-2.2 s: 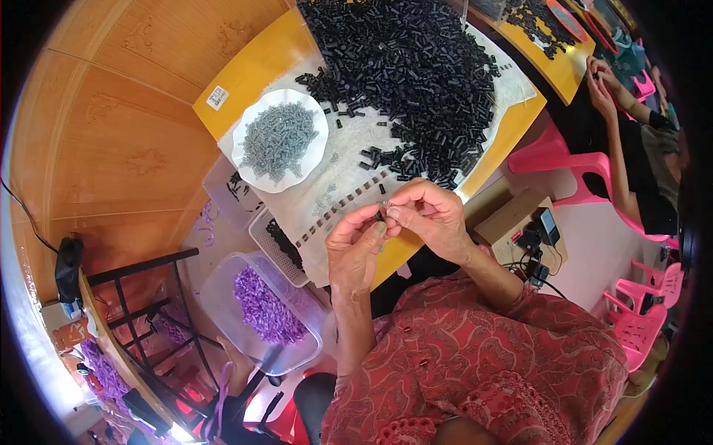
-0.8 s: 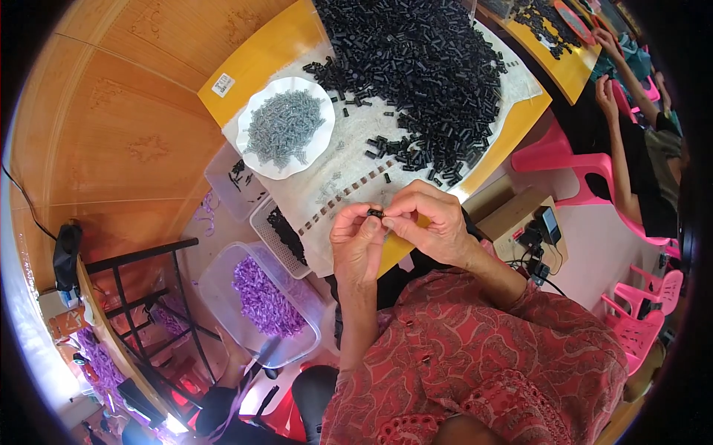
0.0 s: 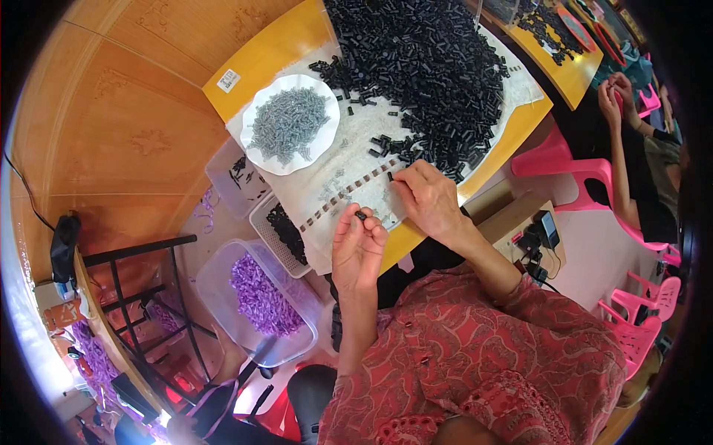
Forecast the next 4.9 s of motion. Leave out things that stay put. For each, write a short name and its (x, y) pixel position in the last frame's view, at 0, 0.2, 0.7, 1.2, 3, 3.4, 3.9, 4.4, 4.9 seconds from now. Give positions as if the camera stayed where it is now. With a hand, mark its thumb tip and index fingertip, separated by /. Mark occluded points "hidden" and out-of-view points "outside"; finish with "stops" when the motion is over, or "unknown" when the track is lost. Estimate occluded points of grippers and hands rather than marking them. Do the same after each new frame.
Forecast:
small black plastic cap: (390, 176) (390, 176) (387, 171) (383, 169) (365, 223) (369, 226) stops
left hand: (353, 223)/(352, 204) (356, 222)/(352, 203) (358, 221)/(354, 204) (352, 221)/(347, 203) (358, 228)/(349, 213) (360, 231)/(352, 214) (362, 232)/(357, 215) (361, 233)/(350, 205) (380, 242)/(358, 205)
right hand: (400, 187)/(402, 182) (395, 185)/(401, 181) (394, 180)/(401, 177) (391, 178)/(398, 175) (376, 226)/(381, 219) (377, 228)/(379, 219) (378, 233)/(382, 228) (374, 238)/(363, 208) (377, 232)/(370, 213)

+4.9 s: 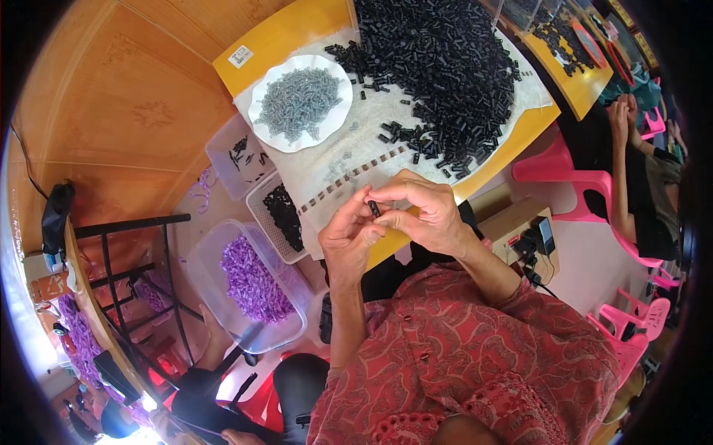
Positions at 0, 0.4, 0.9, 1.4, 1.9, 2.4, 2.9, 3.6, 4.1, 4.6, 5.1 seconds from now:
small black plastic tube: hidden hidden hidden hidden hidden hidden hidden hidden (369, 167) (364, 185) (375, 193)
small metal spring: hidden hidden hidden hidden hidden (350, 177) (381, 184) (400, 174) (399, 176) (393, 189) (387, 195)
left hand: (384, 228)/(364, 189) (381, 224)/(363, 188) (274, 223)/(269, 214) (313, 206)/(307, 200) (337, 178)/(342, 169) (339, 172)/(337, 167) (375, 180)/(380, 180) (376, 146)/(379, 134) (372, 174)/(368, 161) (359, 190)/(357, 180) (368, 197)/(369, 191)
right hand: (382, 217)/(378, 196) (382, 218)/(377, 195) (396, 196)/(389, 175) (416, 172)/(412, 162) (411, 184)/(405, 176) (398, 194)/(396, 188) (393, 192)/(391, 179) (410, 181)/(410, 174) (411, 183)/(411, 176) (406, 193)/(405, 185) (400, 200)/(398, 193)

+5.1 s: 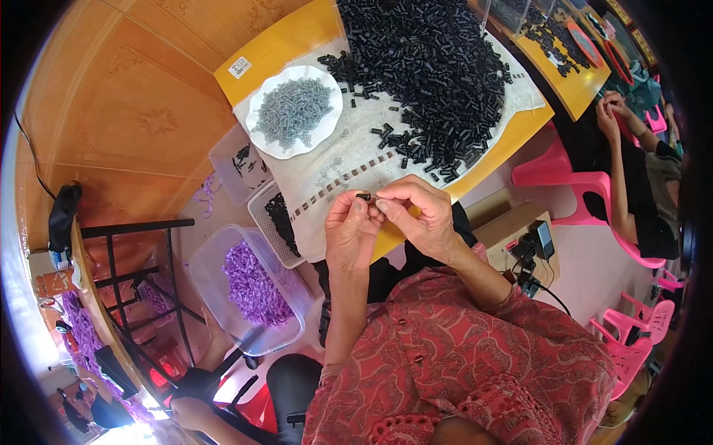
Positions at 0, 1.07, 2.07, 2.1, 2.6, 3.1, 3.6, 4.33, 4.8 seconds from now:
small black plastic tube: (363, 197) (359, 199) (367, 206) (367, 206) (367, 205) (358, 205) (343, 207) stops
left hand: (357, 201)/(358, 195) (349, 202)/(353, 188) (355, 206)/(362, 196) (355, 206)/(362, 196) (348, 204)/(360, 195) (347, 209)/(356, 196) (334, 211)/(342, 200) stops
right hand: (386, 203)/(383, 196) (383, 207)/(381, 199) (378, 214)/(381, 206) (378, 213)/(381, 205) (377, 212)/(377, 202) (384, 207)/(384, 197) (427, 168)/(427, 161) (410, 164)/(410, 151) (402, 164)/(404, 155)

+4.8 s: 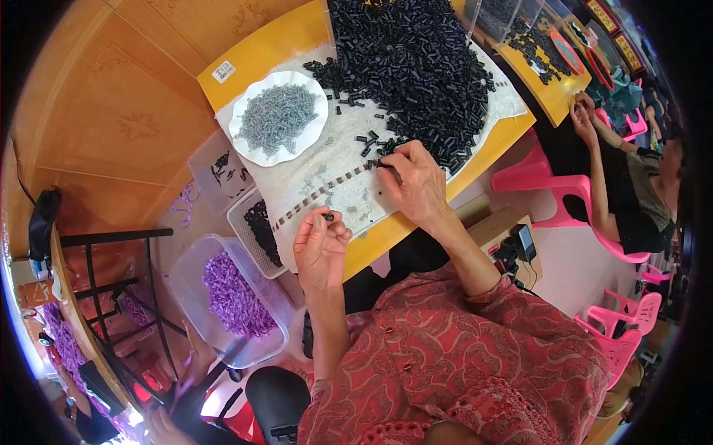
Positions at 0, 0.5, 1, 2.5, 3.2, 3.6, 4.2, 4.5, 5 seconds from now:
small black plastic tube: (328, 217) (330, 217) hidden (342, 214) (343, 216) (345, 216) (346, 219) (349, 221) (342, 223)
small black plastic cap: (381, 165) (370, 165) (376, 178) (352, 215) (349, 219) (351, 219) (349, 221) (355, 225) (345, 229)
right hand: (387, 172)/(390, 162) (376, 172)/(377, 161) (375, 181)/(376, 176) (363, 219)/(358, 211) (361, 221)/(357, 216) (360, 221)/(359, 216) (361, 221)/(359, 215) (361, 223)/(362, 208) (351, 233)/(348, 213)

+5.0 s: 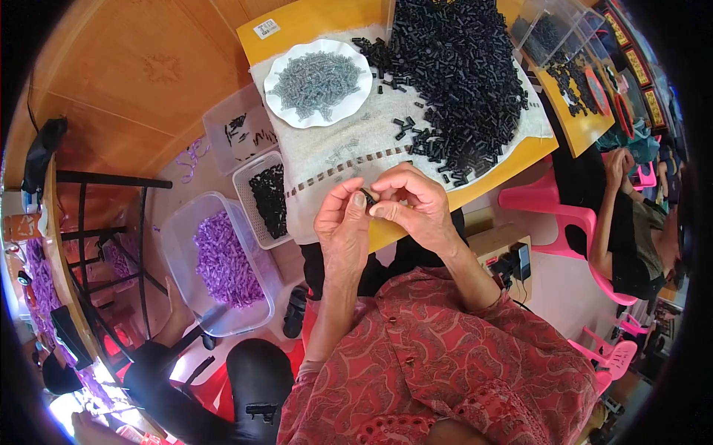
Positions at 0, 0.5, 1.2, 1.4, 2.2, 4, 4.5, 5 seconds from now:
small black plastic tube: (406, 163) (406, 163) (406, 163) (406, 163) (406, 163) (348, 202) (341, 198) (337, 195)
small metal spring: hidden hidden hidden hidden hidden hidden (360, 160) (360, 184)
left hand: (357, 197)/(359, 181) (359, 197)/(350, 172) (379, 213)/(363, 181) (377, 211)/(362, 179) (246, 211)/(233, 212) (345, 203)/(349, 195) (331, 201)/(337, 186) (335, 206)/(329, 184)
right hand: (375, 211)/(378, 189) (371, 213)/(363, 184) (381, 206)/(376, 189) (380, 208)/(377, 189) (422, 172)/(420, 158) (374, 191)/(372, 185) (372, 166)/(371, 160) (374, 188)/(376, 184)

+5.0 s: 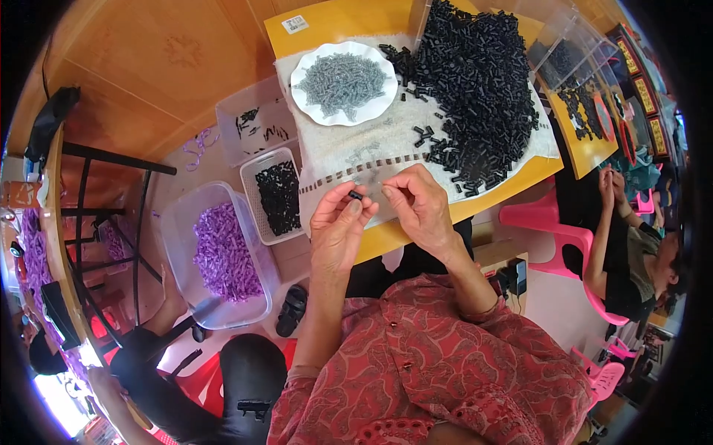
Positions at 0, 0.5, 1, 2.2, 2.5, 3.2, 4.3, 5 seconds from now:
small black plastic tube: (355, 195) (361, 197) (367, 197) (370, 201) (371, 202) (367, 206) (368, 201) hidden
small metal spring: (379, 186) (371, 196) (374, 200) (375, 202) hidden hidden hidden hidden
left hand: (352, 205)/(349, 183) (360, 205)/(358, 189) (359, 203)/(362, 188) (361, 203)/(366, 193) (363, 206)/(366, 193) (360, 208)/(363, 196) (359, 204)/(367, 191) (365, 213)/(366, 192)
right hand: (392, 191)/(394, 187) (387, 199)/(387, 194) (384, 202)/(386, 199) (386, 204)/(389, 203) (386, 204)/(389, 203) (379, 210)/(384, 209) (381, 205)/(380, 198) (383, 210)/(372, 200)

